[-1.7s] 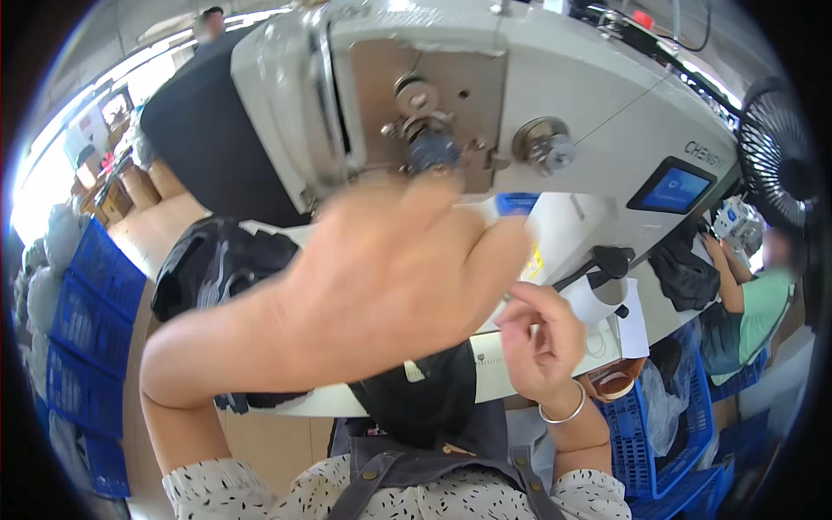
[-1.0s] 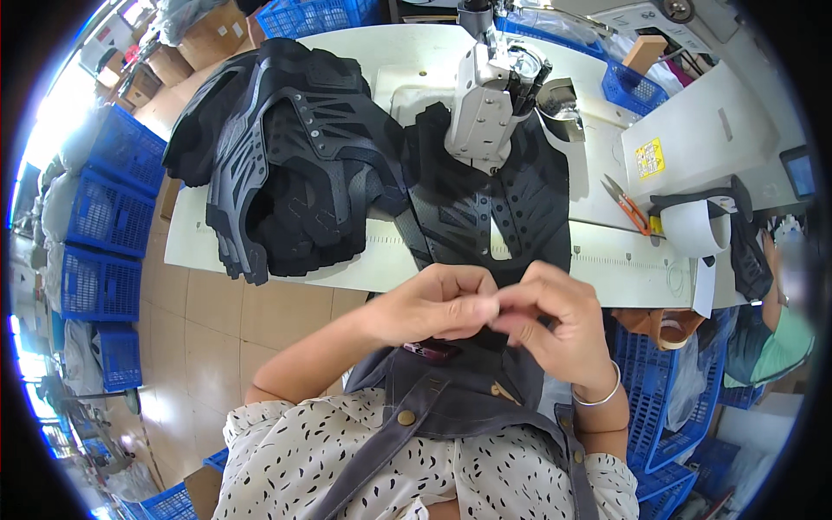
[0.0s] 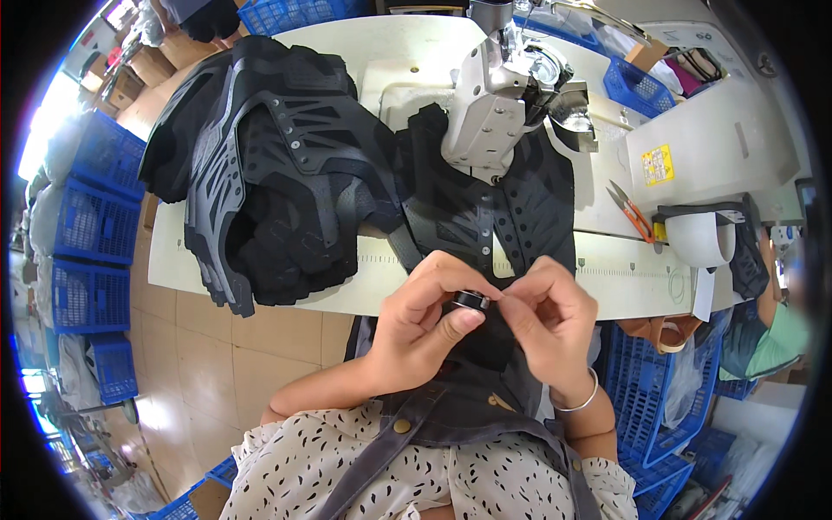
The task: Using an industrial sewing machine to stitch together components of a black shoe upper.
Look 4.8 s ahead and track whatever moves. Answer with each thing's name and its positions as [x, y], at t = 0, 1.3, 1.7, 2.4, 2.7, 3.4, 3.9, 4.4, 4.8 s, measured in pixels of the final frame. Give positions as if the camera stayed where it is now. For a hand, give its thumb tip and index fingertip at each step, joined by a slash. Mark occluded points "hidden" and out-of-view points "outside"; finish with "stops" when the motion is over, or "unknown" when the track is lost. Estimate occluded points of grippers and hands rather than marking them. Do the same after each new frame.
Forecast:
small bobbin of black thread: [471, 300] [567, 69] hidden hidden hidden hidden hidden hidden hidden
large stack of black shoe uppers: [286, 182] [286, 182] [286, 182] [286, 182] [286, 182] [290, 186] [291, 182] [305, 271] [281, 304]
left hand: [480, 317]/[489, 296] [492, 304]/[512, 294] [490, 300]/[506, 296] [460, 321]/[482, 311] [158, 206]/[156, 194] [220, 169]/[204, 168] [215, 136]/[224, 169] [217, 281]/[229, 278] [227, 275]/[257, 253]
right hand: [505, 302]/[512, 300] [584, 88]/[595, 81] [566, 96]/[561, 78] [574, 98]/[558, 81] [451, 214]/[438, 171] [348, 150]/[372, 137] [317, 111]/[351, 98] [302, 215]/[344, 200] [263, 265]/[315, 203]

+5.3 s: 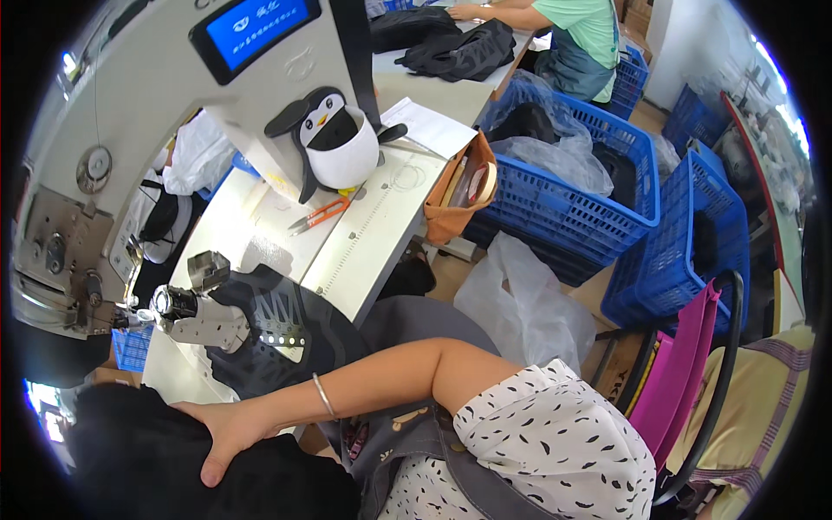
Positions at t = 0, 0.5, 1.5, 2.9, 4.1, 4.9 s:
large stack of black shoe uppers: [195, 461] [265, 320] [503, 223] [652, 131] [612, 178] [622, 155]
left hand: [219, 454]/[223, 429] [215, 444]/[195, 394] [476, 403]/[386, 316] [590, 114]/[580, 108] [380, 240]/[375, 237] [314, 334]/[314, 314]
right hand: [222, 485]/[161, 422] [442, 328]/[351, 280] [480, 284]/[453, 284] [705, 137]/[693, 128] [582, 160]/[589, 147] [623, 193]/[630, 188]

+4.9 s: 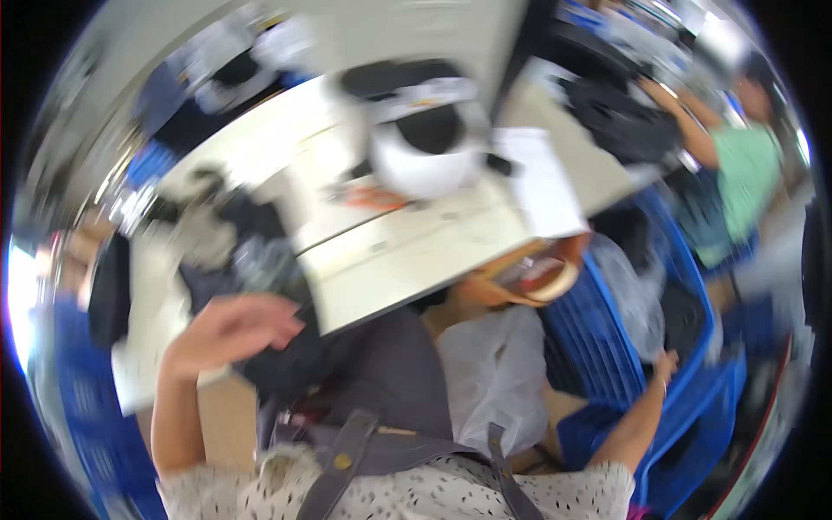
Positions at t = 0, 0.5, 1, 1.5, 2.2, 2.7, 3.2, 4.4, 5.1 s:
single black shoe upper: [260, 286] [260, 286] [260, 286] [260, 286] [260, 286] [253, 306] [258, 316] [214, 274] [171, 282]
shiny metal bobbin cover: [206, 189] [206, 189] [216, 171] [207, 170] [175, 183] [159, 189] stops
left hand: [273, 338]/[290, 309] [165, 333]/[180, 332] [162, 307]/[172, 301] [244, 387]/[265, 390] [210, 350]/[214, 364] [242, 333]/[192, 300] [189, 323]/[203, 299] [131, 263]/[154, 233] [128, 259]/[148, 233]
right hand: [656, 351]/[664, 351] [581, 330]/[587, 313] [215, 216]/[229, 188] [263, 266]/[259, 222] [167, 215]/[170, 166] [256, 239]/[266, 192] [266, 287]/[282, 246] [222, 220]/[234, 179] unknown

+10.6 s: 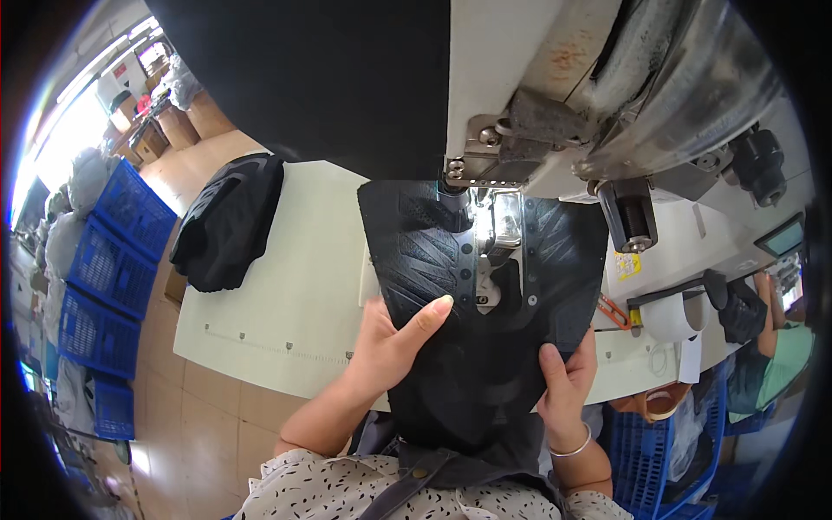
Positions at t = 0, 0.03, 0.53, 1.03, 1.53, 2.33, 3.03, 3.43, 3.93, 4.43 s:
single black shoe upper: [484, 325] [483, 325] [483, 326] [484, 320] [485, 317] [468, 317] [486, 311] [482, 309] [488, 303] [491, 307]
left hand: [444, 299]/[448, 290] [446, 299]/[449, 291] [445, 296]/[444, 301] [447, 290]/[448, 296] [445, 286]/[451, 298] [444, 291]/[455, 279] [448, 289]/[456, 280] [450, 286]/[458, 278] [449, 285]/[458, 283] [452, 302]/[463, 306]
right hand: [545, 347]/[562, 301] [547, 348]/[563, 300] [541, 358]/[554, 315] [553, 339]/[557, 306] [546, 345]/[570, 290] [554, 248]/[577, 203] [553, 312]/[552, 278] [573, 275]/[541, 250] [552, 271]/[545, 250] [560, 314]/[557, 287]

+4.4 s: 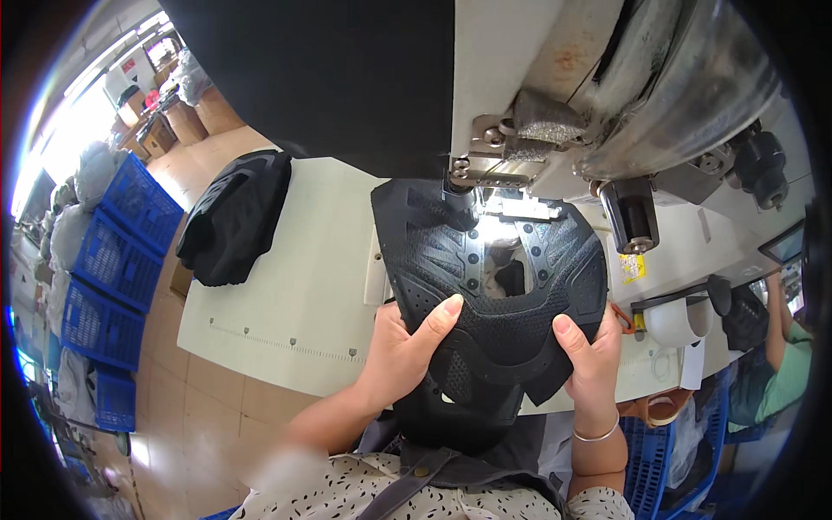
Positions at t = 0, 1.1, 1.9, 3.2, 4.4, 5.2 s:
single black shoe upper: [494, 307] [495, 290] [498, 269] [503, 257] [483, 264] [472, 268]
left hand: [455, 300]/[466, 305] [453, 280]/[466, 293] [457, 261]/[452, 294] [449, 222]/[463, 228] [474, 279]/[479, 274] [464, 268]/[460, 259]
right hand: [562, 315]/[561, 288] [566, 301]/[562, 270] [569, 280]/[561, 264] [554, 270]/[550, 253] [546, 350]/[534, 347] [617, 266]/[621, 250]

